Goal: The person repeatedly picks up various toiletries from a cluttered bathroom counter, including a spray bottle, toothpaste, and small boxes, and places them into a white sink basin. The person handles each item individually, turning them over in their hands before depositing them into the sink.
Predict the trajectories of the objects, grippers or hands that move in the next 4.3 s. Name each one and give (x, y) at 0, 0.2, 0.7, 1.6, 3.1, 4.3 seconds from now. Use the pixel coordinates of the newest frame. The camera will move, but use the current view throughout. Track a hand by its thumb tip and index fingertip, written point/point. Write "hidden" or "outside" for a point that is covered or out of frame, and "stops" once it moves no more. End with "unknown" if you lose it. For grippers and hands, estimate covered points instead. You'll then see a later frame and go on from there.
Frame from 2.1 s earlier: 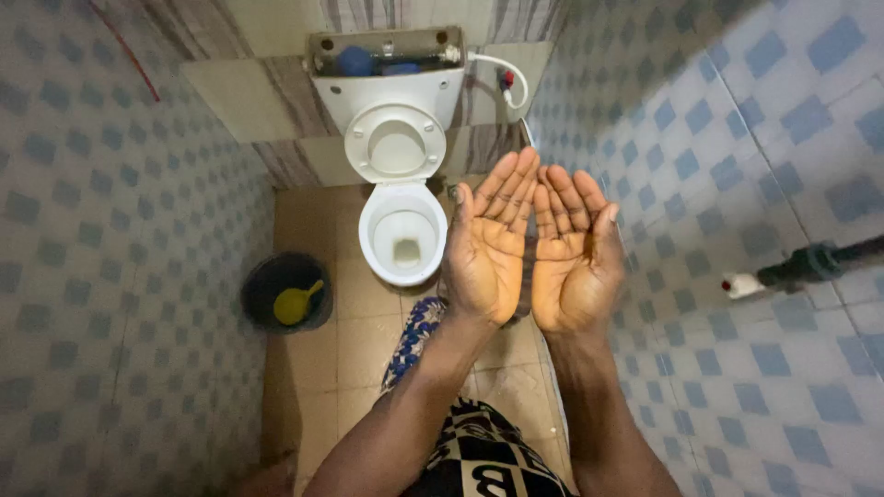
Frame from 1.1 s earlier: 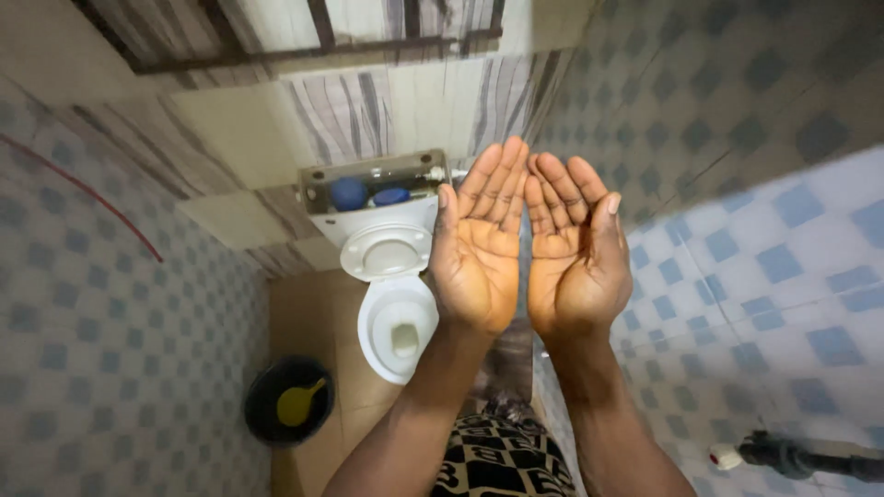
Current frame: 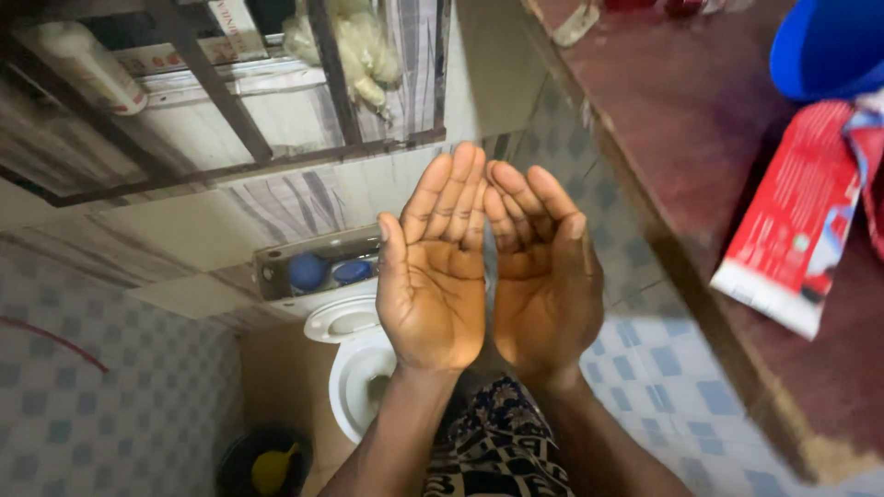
left hand: (378, 219)/(445, 157) (385, 183)/(449, 132) (404, 131)/(472, 79) (436, 72)/(544, 8) outside outside
right hand: (586, 224)/(537, 172) (577, 197)/(537, 152) (609, 172)/(565, 108) (691, 140)/(648, 77) outside outside

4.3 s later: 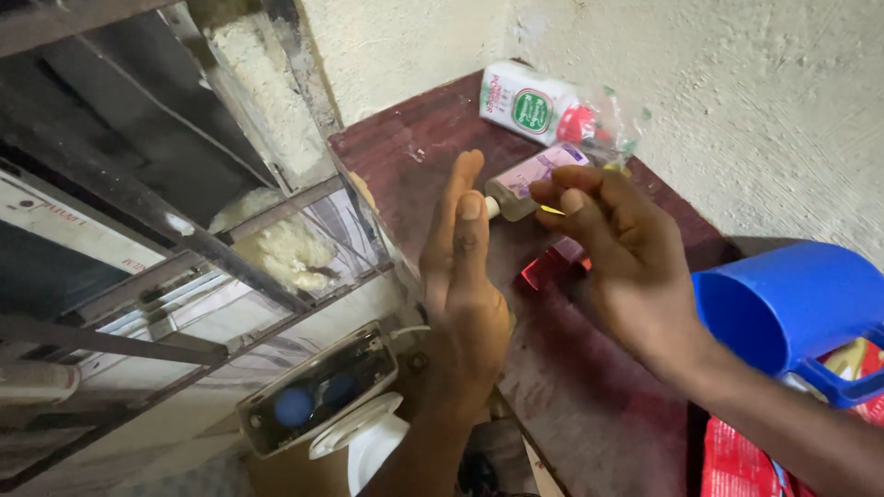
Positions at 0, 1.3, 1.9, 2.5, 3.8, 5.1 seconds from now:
frosted spray bottle with white nozzle: (535, 181) (528, 181) (585, 197) (570, 221) (545, 210) (421, 357)
left hand: (457, 203)/(471, 159) (438, 224)/(476, 174) (439, 245)/(489, 179) (438, 277)/(486, 199) (343, 354)/(436, 222) outside/(260, 444)
right hand: (572, 196)/(552, 178) (538, 211)/(532, 166) (689, 179)/(683, 135) (656, 158)/(623, 158) (474, 216)/(526, 88) (252, 476)/(298, 349)

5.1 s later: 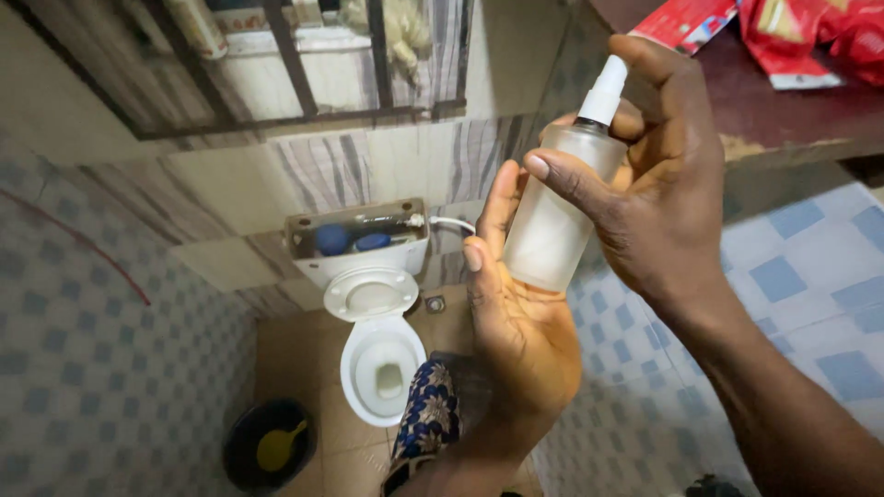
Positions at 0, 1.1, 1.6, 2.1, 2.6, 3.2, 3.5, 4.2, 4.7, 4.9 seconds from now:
frosted spray bottle with white nozzle: (565, 199) (487, 272) (527, 342) (634, 415) outside outside outside outside outside outside
left hand: (461, 246)/(512, 170) (396, 329)/(443, 248) (423, 378)/(497, 303) (509, 416)/(597, 358) outside outside outside outside outside outside
right hand: (536, 168)/(613, 56) (471, 231)/(514, 162) (522, 294)/(595, 235) (692, 379)/(753, 325) outside outside outside unknown

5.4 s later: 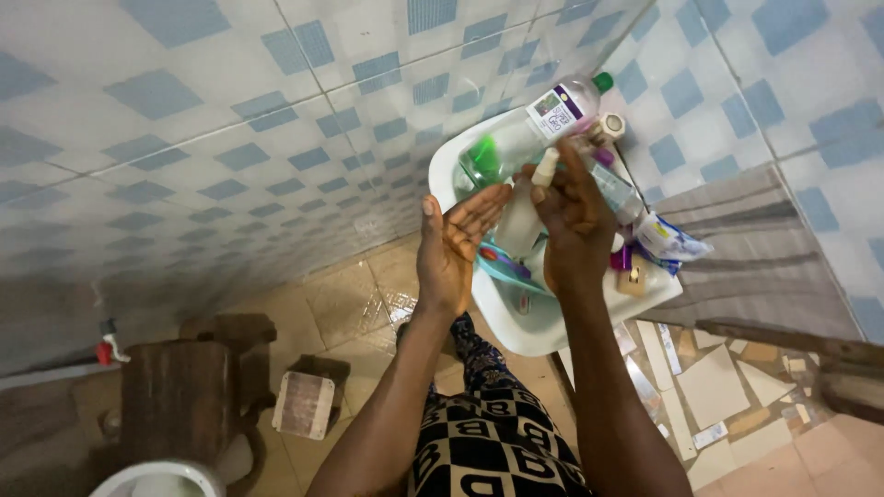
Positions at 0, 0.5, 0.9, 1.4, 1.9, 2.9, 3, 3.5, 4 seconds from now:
frosted spray bottle with white nozzle: (524, 213) (503, 213) (491, 220) (496, 216) (496, 216) hidden hidden hidden hidden
left hand: (421, 204)/(497, 188) (430, 209)/(480, 192) (426, 216)/(464, 202) (421, 211)/(469, 189) (418, 200)/(465, 182) (339, 287)/(422, 235) (329, 312)/(416, 249) outside/(357, 390) outside
right hand: (536, 194)/(562, 144) (500, 199)/(507, 159) (479, 219)/(476, 192) (524, 178)/(517, 166) (582, 167)/(553, 165) (597, 245)/(511, 225) (592, 258)/(498, 238) (564, 371)/(440, 364) outside

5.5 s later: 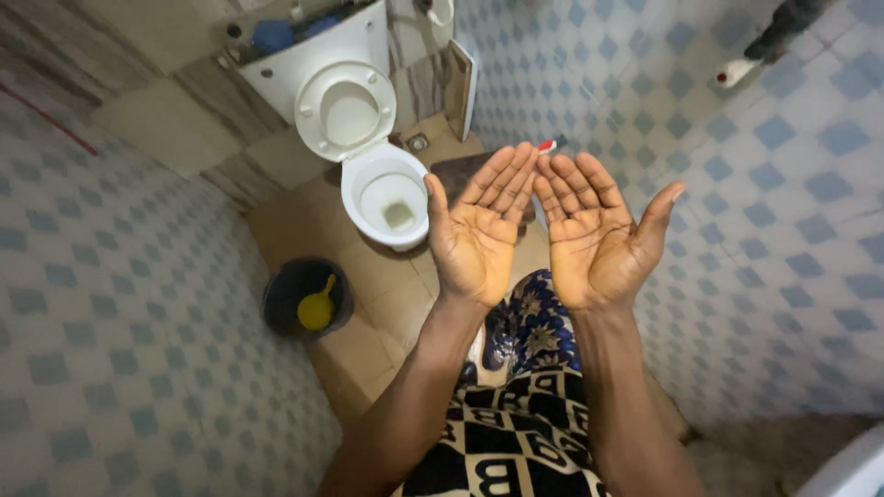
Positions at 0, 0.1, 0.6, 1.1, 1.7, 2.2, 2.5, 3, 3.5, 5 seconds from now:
left hand: (423, 177)/(509, 149) (419, 156)/(506, 125) outside outside outside outside outside unknown
right hand: (687, 194)/(580, 160) (690, 165)/(581, 133) outside outside outside outside outside unknown

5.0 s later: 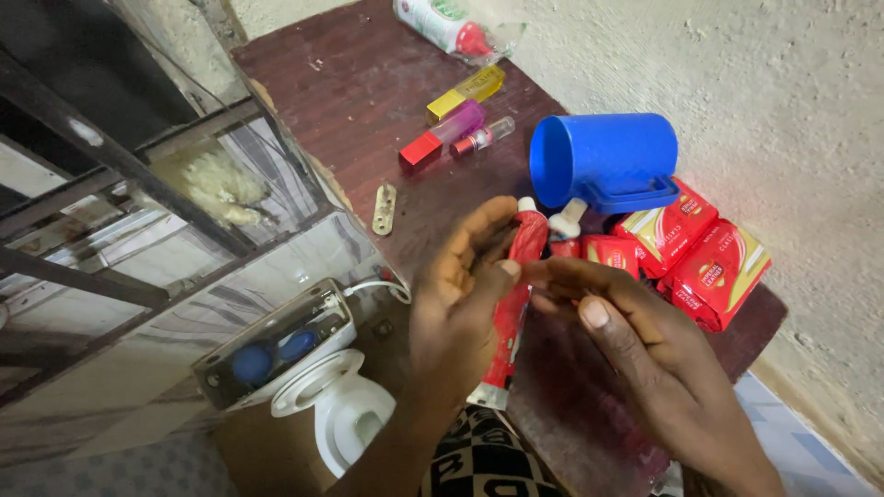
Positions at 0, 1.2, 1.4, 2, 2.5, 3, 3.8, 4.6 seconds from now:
red Closeup toothpaste tube: (511, 301) (580, 317) (589, 339) (615, 380) (633, 337) (627, 296) (554, 278) (579, 345)
left hand: (508, 261)/(506, 204) (504, 323)/(540, 232) (531, 345)/(572, 255) (625, 389)/(627, 304) (610, 343)/(626, 271) (571, 369)/(590, 280) (496, 374)/(510, 308) outside/(564, 426)
right hand: (591, 306)/(550, 265) (611, 322)/(617, 262) (625, 348)/(632, 289) (666, 388)/(682, 337) (711, 342)/(687, 303) (709, 369)/(661, 322) (602, 401)/(558, 364) outside/(603, 452)

